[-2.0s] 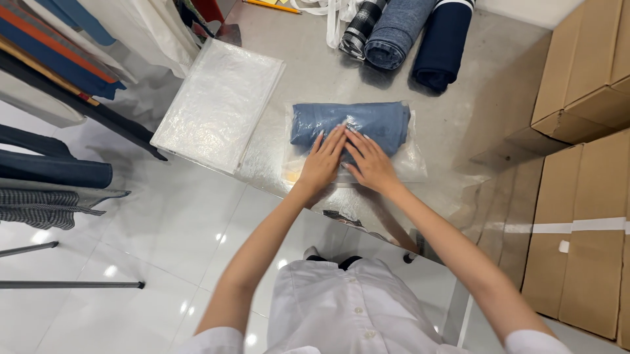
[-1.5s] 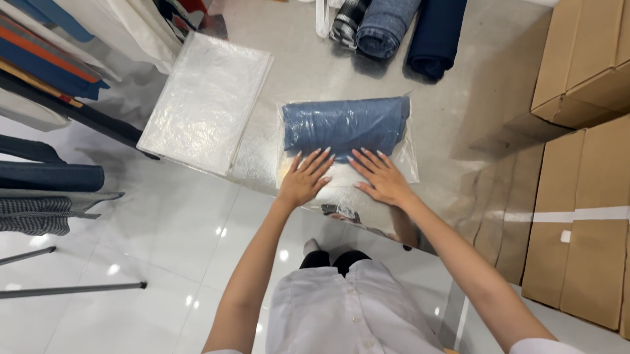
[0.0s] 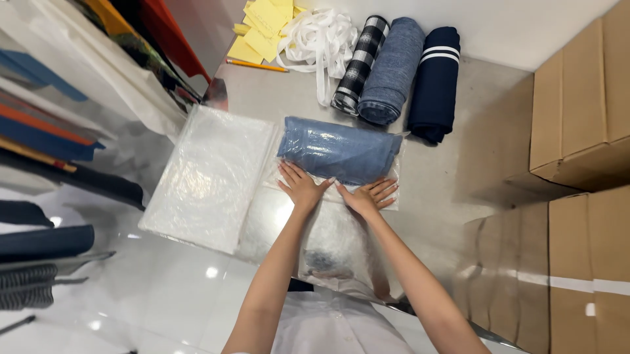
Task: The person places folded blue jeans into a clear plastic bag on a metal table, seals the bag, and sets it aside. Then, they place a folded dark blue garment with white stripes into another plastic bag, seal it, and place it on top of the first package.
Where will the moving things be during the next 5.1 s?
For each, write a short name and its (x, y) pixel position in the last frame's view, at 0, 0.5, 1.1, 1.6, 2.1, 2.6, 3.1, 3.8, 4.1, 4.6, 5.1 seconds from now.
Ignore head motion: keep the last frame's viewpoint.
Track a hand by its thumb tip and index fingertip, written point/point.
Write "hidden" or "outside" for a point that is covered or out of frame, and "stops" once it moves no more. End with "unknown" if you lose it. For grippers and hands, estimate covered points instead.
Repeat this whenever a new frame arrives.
blue jeans packed in clear plastic bag: (340, 157) (332, 141) (327, 137) stops
clear plastic zip bag: (210, 177) (210, 177) (210, 177) (204, 168) (255, 167) (304, 172) (331, 177) (395, 191) (392, 209) (301, 192) (277, 197)
left hand: (334, 181)/(290, 163) (325, 167)/(288, 146) (257, 180)/(240, 168) (229, 162)/(229, 164) (281, 173)/(282, 173) (338, 168)/(340, 170) (361, 171)/(359, 171) (415, 191)/(409, 195) (346, 184)/(348, 184) (200, 172)/(188, 157) (370, 213)/(353, 211)
right hand: (334, 182)/(384, 180) (328, 172)/(378, 168) (307, 181)/(312, 172) (259, 176)/(262, 170) (278, 164)/(292, 150) (338, 171)/(344, 154) (359, 172)/(353, 157) (428, 196)/(418, 207) (448, 190)/(425, 187) (397, 164)/(387, 173) (394, 196)/(366, 180)

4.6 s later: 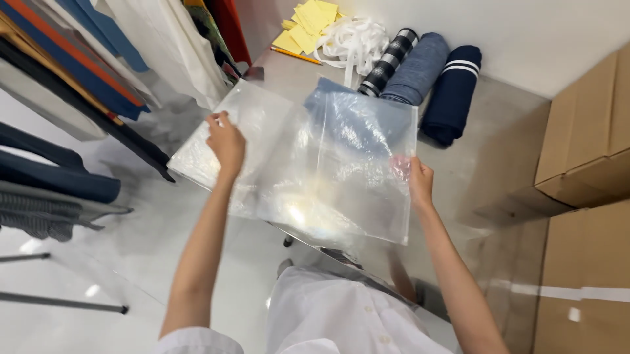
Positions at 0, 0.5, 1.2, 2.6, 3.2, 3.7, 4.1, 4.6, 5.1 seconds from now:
clear plastic zip bag: (315, 165) (293, 159) (313, 167) (313, 173) (306, 168) (304, 167) (310, 167) stops
left hand: (232, 131)/(225, 115) (374, 189)/(360, 187) (372, 171)/(376, 171) (360, 220)/(355, 209) (360, 226)/(356, 215) (367, 222)/(363, 213) (368, 225)/(368, 214) (364, 219)/(366, 216) (360, 208)/(362, 208)
right hand: (407, 154)/(397, 161) (399, 169)/(376, 159) (385, 228)/(385, 224) (362, 217)/(356, 219) (358, 225)/(360, 227) (363, 225)/(365, 221) (372, 219)/(374, 215) (375, 209)/(373, 221) (366, 199)/(372, 208)

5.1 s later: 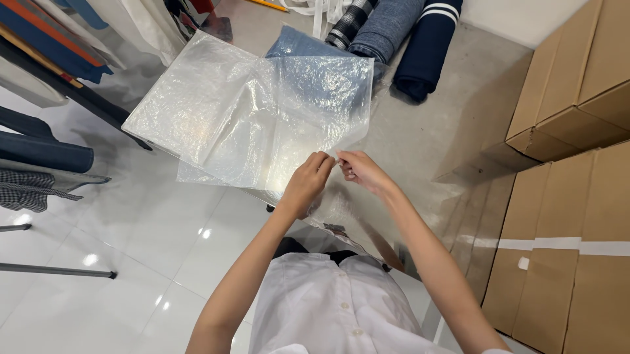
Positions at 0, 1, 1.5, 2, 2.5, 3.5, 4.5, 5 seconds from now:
clear plastic zip bag: (276, 126) (276, 127) (271, 131) (272, 138) (277, 135) (280, 136) (276, 127) (287, 118)
left hand: (329, 164)/(331, 164) (331, 155)/(330, 158) (330, 118)/(328, 143) (337, 96)/(338, 110) (316, 91)/(317, 102) (341, 158)/(339, 159) (321, 129)/(312, 127) (350, 95)/(345, 104)
right hand: (336, 155)/(341, 164) (344, 111)/(347, 124) (338, 120)/(341, 132) (350, 144)/(360, 150) (363, 191)/(375, 197) (367, 148)/(368, 149) (364, 119)/(354, 100) (415, 82)/(437, 78)

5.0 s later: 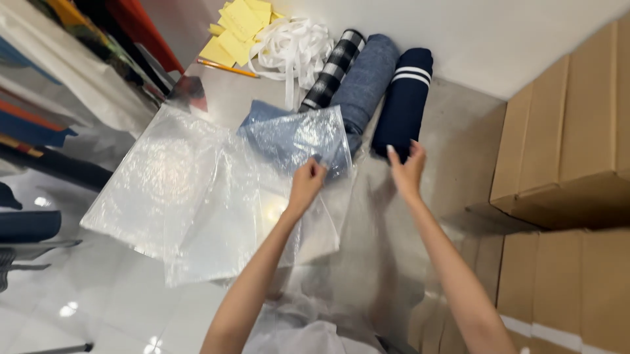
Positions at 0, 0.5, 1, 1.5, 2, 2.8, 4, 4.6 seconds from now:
clear plastic zip bag: (258, 197) (255, 190) (266, 212) (273, 230) (277, 235) (269, 240) (298, 286) (340, 297)
rolled navy garment with white stripes: (404, 103) (404, 102) (416, 203) (425, 273) (412, 285) (382, 286) (391, 303) (352, 282)
left hand: (325, 166)/(320, 176) (317, 170)/(312, 182) (348, 226)/(343, 232) (359, 262)/(352, 261) (367, 279)/(358, 279) (353, 280)/(353, 274) (377, 315)/(371, 316) outside
right hand: (391, 147)/(413, 140) (390, 131)/(412, 137) (404, 240)/(421, 235) (405, 267)/(431, 253) (427, 290)/(407, 278) (399, 284)/(387, 272) (379, 287)/(379, 283) (352, 262)/(346, 277)

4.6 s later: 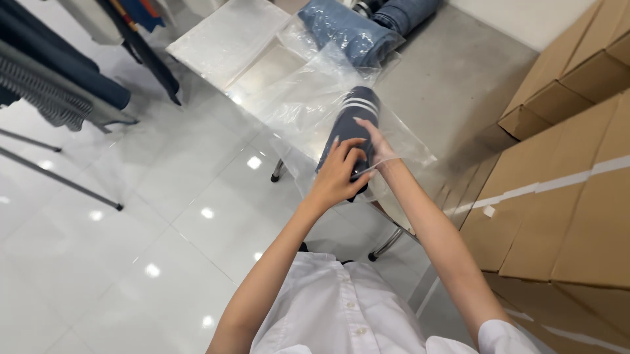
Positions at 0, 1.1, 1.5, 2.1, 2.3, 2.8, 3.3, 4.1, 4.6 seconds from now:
clear plastic zip bag: (340, 123) (312, 125) (299, 133) (300, 156) (293, 161) (313, 153) (309, 165) (311, 175) (292, 131)
rolled navy garment with white stripes: (350, 138) (310, 96) (291, 86) (302, 107) (297, 107) (297, 100) (284, 103) (296, 109) (289, 102)
left hand: (373, 173)/(363, 161) (259, 146)/(257, 149) (235, 105)/(256, 119) (233, 150)/(228, 159) (230, 139)/(235, 151) (251, 141)/(250, 146) (260, 115)/(269, 132) (262, 127)/(263, 131) (237, 94)/(240, 101)
right hand: (356, 115)/(347, 135) (315, 65)/(320, 91) (289, 64)/(292, 82) (290, 77)/(307, 102) (305, 98)/(307, 115) (314, 86)/(307, 91) (323, 122)/(323, 122) (399, 129)/(407, 131) (348, 100)/(347, 110)

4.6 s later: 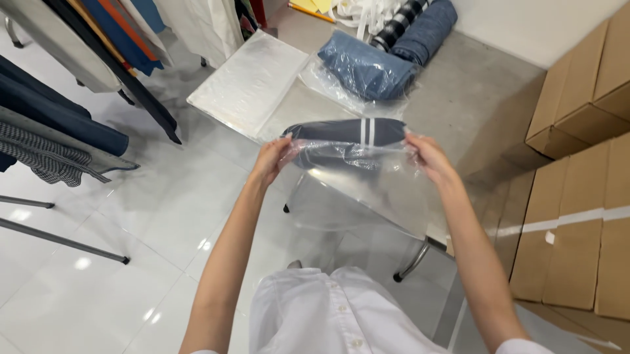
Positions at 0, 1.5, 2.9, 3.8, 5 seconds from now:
clear plastic zip bag: (349, 169) (359, 181) (356, 182) (363, 175) (440, 166)
rolled navy garment with white stripes: (345, 141) (356, 166) (355, 169) (355, 167) (449, 148)
left hand: (290, 137)/(292, 143) (310, 125)/(307, 147) (297, 130)/(300, 145) (303, 121)/(305, 126) (384, 147)/(379, 151)
right hand: (404, 133)/(404, 143) (438, 191)/(435, 199) (432, 194)/(431, 201) (446, 181)/(445, 180) (503, 224)/(499, 224)

